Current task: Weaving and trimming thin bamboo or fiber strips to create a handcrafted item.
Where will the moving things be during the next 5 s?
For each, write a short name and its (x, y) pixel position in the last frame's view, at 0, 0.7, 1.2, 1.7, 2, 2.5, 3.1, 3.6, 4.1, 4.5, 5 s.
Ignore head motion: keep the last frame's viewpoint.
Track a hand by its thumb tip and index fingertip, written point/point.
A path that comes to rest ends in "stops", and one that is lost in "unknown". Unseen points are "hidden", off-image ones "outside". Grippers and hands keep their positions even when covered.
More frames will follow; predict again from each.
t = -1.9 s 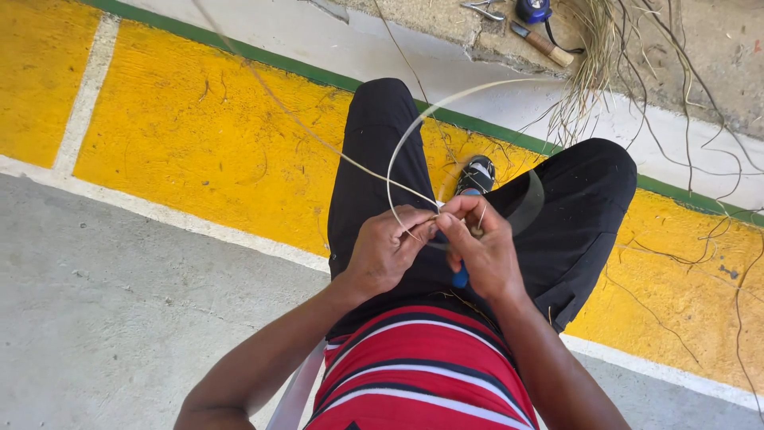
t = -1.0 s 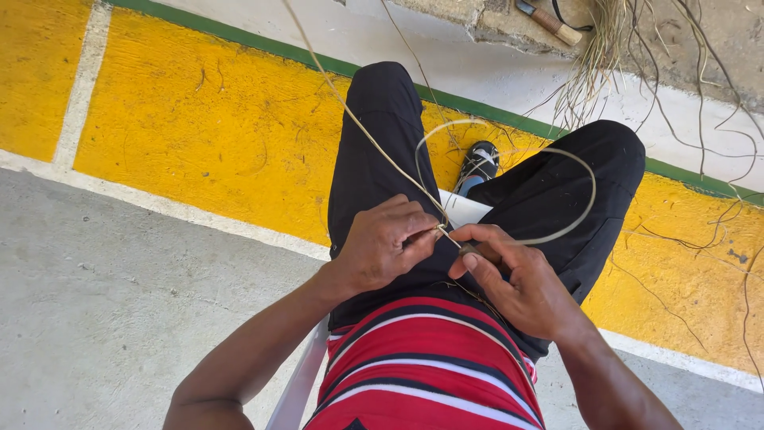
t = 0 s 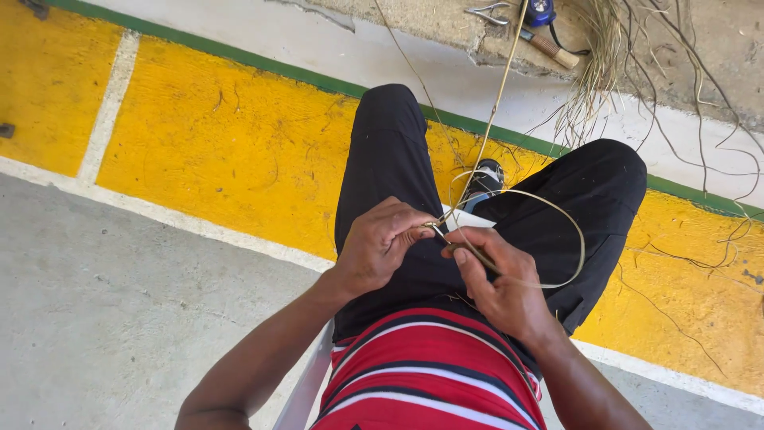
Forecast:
small woven fiber piece with long strands: (434, 225) (458, 172) (462, 183) (459, 186) (461, 194) (456, 197) (458, 200) (459, 201) (460, 207) (465, 226) (476, 218)
wooden-handled awl: (461, 247) hidden hidden hidden (553, 216) (511, 217) (511, 219) (509, 218) (529, 205) hidden hidden
blue-handled tool: hidden (520, 241) outside (637, 189) (518, 244) hidden hidden hidden hidden hidden (494, 224)
left hand: (431, 234)/(435, 219) (451, 183)/(465, 180) (455, 186)/(466, 195) (454, 187)/(464, 196) (454, 195)/(463, 205) (453, 202)/(458, 212) (455, 206)/(459, 215) (456, 206)/(458, 209) (455, 211)/(466, 217) (457, 227)/(462, 240) (467, 227)/(476, 242)
right hand: (460, 254)/(453, 235) (519, 192)/(515, 189) outside outside (525, 193)/(529, 183) (469, 207)/(475, 196) (467, 209)/(473, 199) (467, 209)/(474, 200) (486, 204)/(486, 196) (470, 215)/(465, 210) (497, 171)/(480, 184)

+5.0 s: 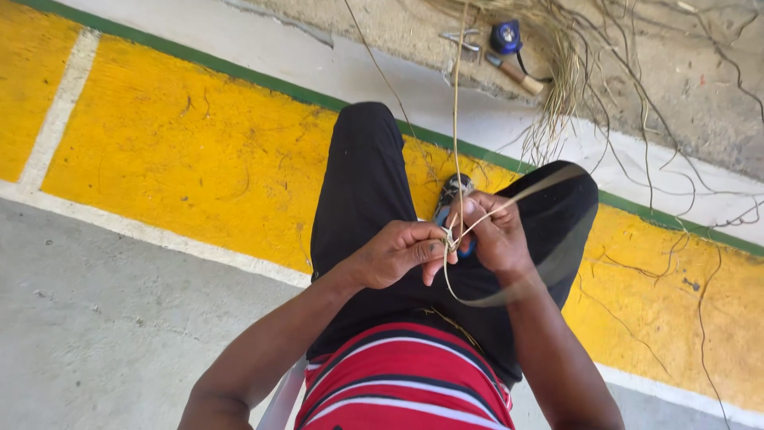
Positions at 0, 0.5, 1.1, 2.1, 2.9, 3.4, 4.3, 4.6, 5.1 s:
small woven fiber piece with long strands: (449, 242) (465, 254) (503, 213) (521, 249) (499, 230) (476, 238) (461, 254) (471, 244) (483, 265)
wooden-handled awl: hidden hidden hidden (548, 279) (524, 263) hidden hidden hidden hidden
blue-handled tool: (466, 248) (485, 254) (554, 229) hidden (484, 272) hidden hidden hidden hidden
left hand: (442, 251)/(450, 266) (455, 257)/(467, 274) (496, 225)/(502, 239) (529, 240)/(535, 236) (488, 222)/(500, 220) (469, 231)/(474, 226) (457, 251)/(462, 249) (468, 238)/(479, 233) (476, 258)/(490, 253)
right hand: (468, 199)/(452, 210) (485, 200)/(463, 215) (545, 174)/(532, 191) (514, 259)/(511, 251) (499, 239)/(493, 234) (488, 239)/(485, 235) (473, 211)/(477, 228) (488, 226)/(492, 231) (472, 128)/(473, 152)

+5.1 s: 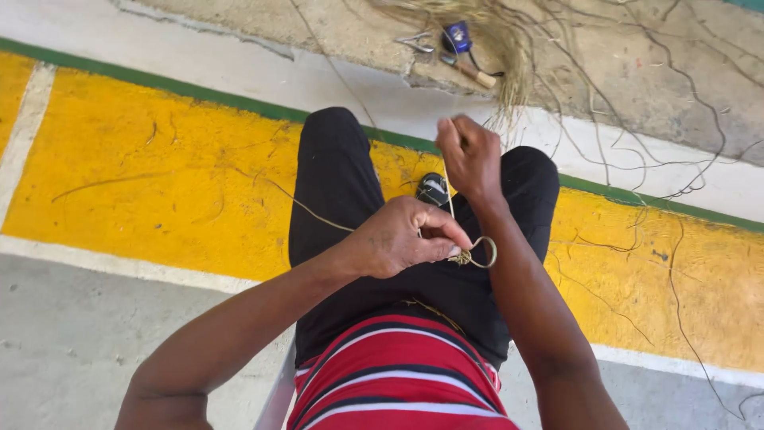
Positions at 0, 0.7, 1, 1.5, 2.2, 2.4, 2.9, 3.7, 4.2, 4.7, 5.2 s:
small woven fiber piece with long strands: (462, 256) (381, 163) (401, 137) (395, 147) (398, 143) (401, 150) (398, 156) (392, 174) (391, 171) (387, 175) (379, 178)
wooden-handled awl: hidden (412, 166) (434, 149) (428, 161) (436, 158) (437, 160) hidden hidden (428, 188) (418, 193) (414, 198)
left hand: (453, 248)/(467, 242) (370, 155)/(370, 155) (396, 141)/(400, 132) (389, 145)/(396, 136) (390, 147)/(395, 135) (392, 152)/(397, 141) (388, 160)/(396, 153) (393, 161)/(394, 134) (392, 183)/(390, 162) (392, 186)/(393, 172) (383, 187)/(380, 177)
right hand: (442, 123)/(445, 146) (386, 163)/(387, 152) (402, 143)/(405, 133) (400, 154)/(403, 144) (406, 149)/(408, 140) (409, 156)/(409, 146) (380, 70)/(380, 80) (399, 181)/(401, 182) (403, 177)/(399, 175) (396, 181)/(393, 189) (403, 217)/(399, 175)

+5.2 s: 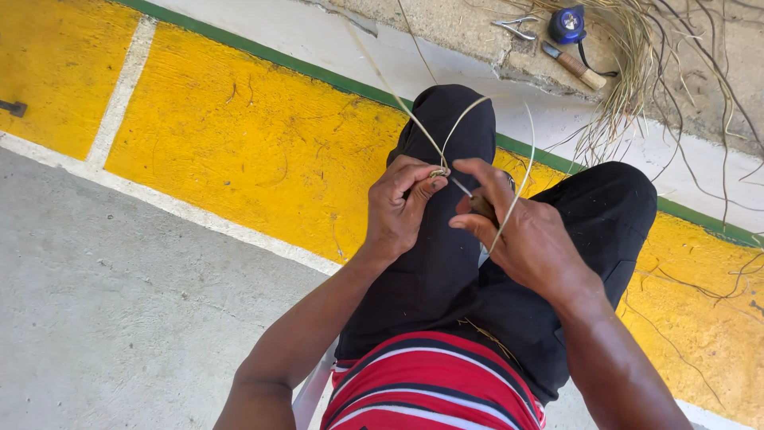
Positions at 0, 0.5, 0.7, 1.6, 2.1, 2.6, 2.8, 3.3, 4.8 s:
wooden-handled awl: (476, 201) (467, 197) (466, 198) (463, 199) hidden hidden hidden (541, 191) (512, 170)
blue-handled tool: hidden hidden hidden hidden (511, 155) (551, 181) (572, 195) (502, 211) (494, 207)
left hand: (444, 183)/(442, 172) (447, 188)/(446, 175) (448, 193)/(446, 178) (442, 188)/(441, 177) (437, 170)/(448, 168) (435, 167)/(445, 170) (439, 172)/(449, 174) (440, 178)/(450, 177) (434, 191)/(444, 195)
right hand: (461, 219)/(463, 174) (460, 212)/(463, 190) (463, 215)/(466, 194) (457, 209)/(460, 192) (544, 70)/(521, 82) unknown

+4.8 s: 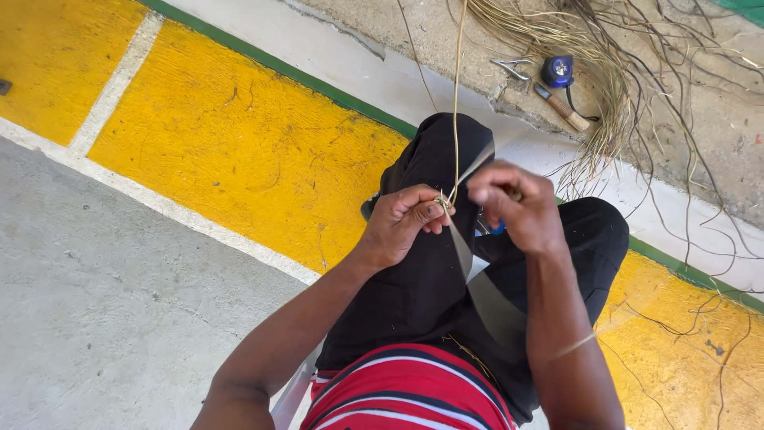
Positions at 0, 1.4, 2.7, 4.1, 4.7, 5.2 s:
small woven fiber piece with long strands: (444, 202) (513, 203) (435, 190) (435, 191) (445, 189) (445, 194)
wooden-handled awl: (514, 193) (536, 226) (473, 209) (471, 204) (481, 204) (489, 185)
blue-handled tool: (495, 227) hidden (450, 248) hidden hidden hidden
left hand: (439, 207)/(447, 211) (471, 159)/(459, 144) (436, 168)/(412, 163) (434, 185)/(437, 181) (436, 188)/(438, 182) (439, 192)/(444, 185)
right hand: (467, 201)/(463, 189) (510, 198)/(516, 194) (443, 191)/(439, 193) (442, 198)/(446, 191) (454, 194)/(456, 186) (456, 178)/(457, 165)

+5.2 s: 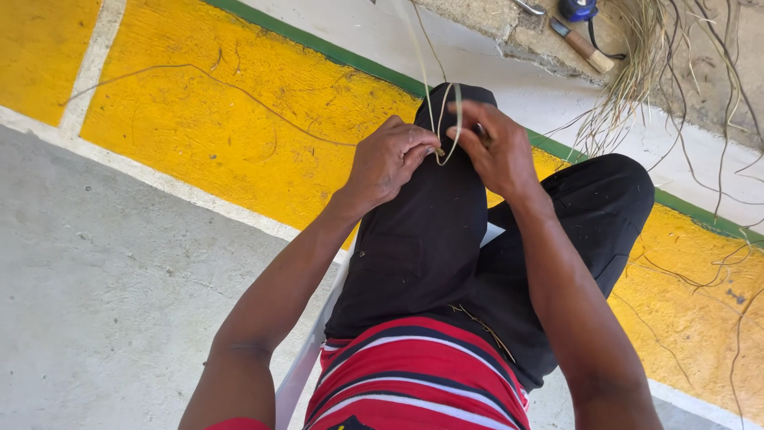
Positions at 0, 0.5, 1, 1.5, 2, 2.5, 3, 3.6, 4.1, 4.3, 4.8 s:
small woven fiber piece with long strands: (438, 153) (440, 158) (474, 153) (476, 165) (479, 185) (484, 186) (479, 195) (480, 215) (491, 225) (496, 214) (519, 229)
wooden-handled awl: (485, 140) (483, 148) (512, 180) (502, 200) (523, 187) (548, 173) (522, 215) hidden hidden hidden hidden
blue-handled tool: hidden hidden (487, 206) hidden hidden hidden hidden hidden hidden (521, 129) hidden
left hand: (432, 151)/(437, 143) (433, 146)/(439, 140) (459, 133)/(455, 113) (464, 170)/(474, 166) (468, 184)/(484, 191) (476, 193)/(486, 198) (469, 199)/(475, 198) (470, 216)/(474, 225) (483, 232)/(490, 242) (490, 227)/(497, 237) (515, 248)/(515, 260)
right hand: (449, 135)/(449, 120) (451, 140)/(447, 139) (471, 163)/(468, 163) (473, 180)/(473, 176) (506, 144)/(490, 153) (510, 143)/(514, 169) (484, 206)/(490, 199) (496, 165)/(510, 197) (504, 114)/(488, 144) (538, 50)/(506, 84) (540, 38)/(524, 73)

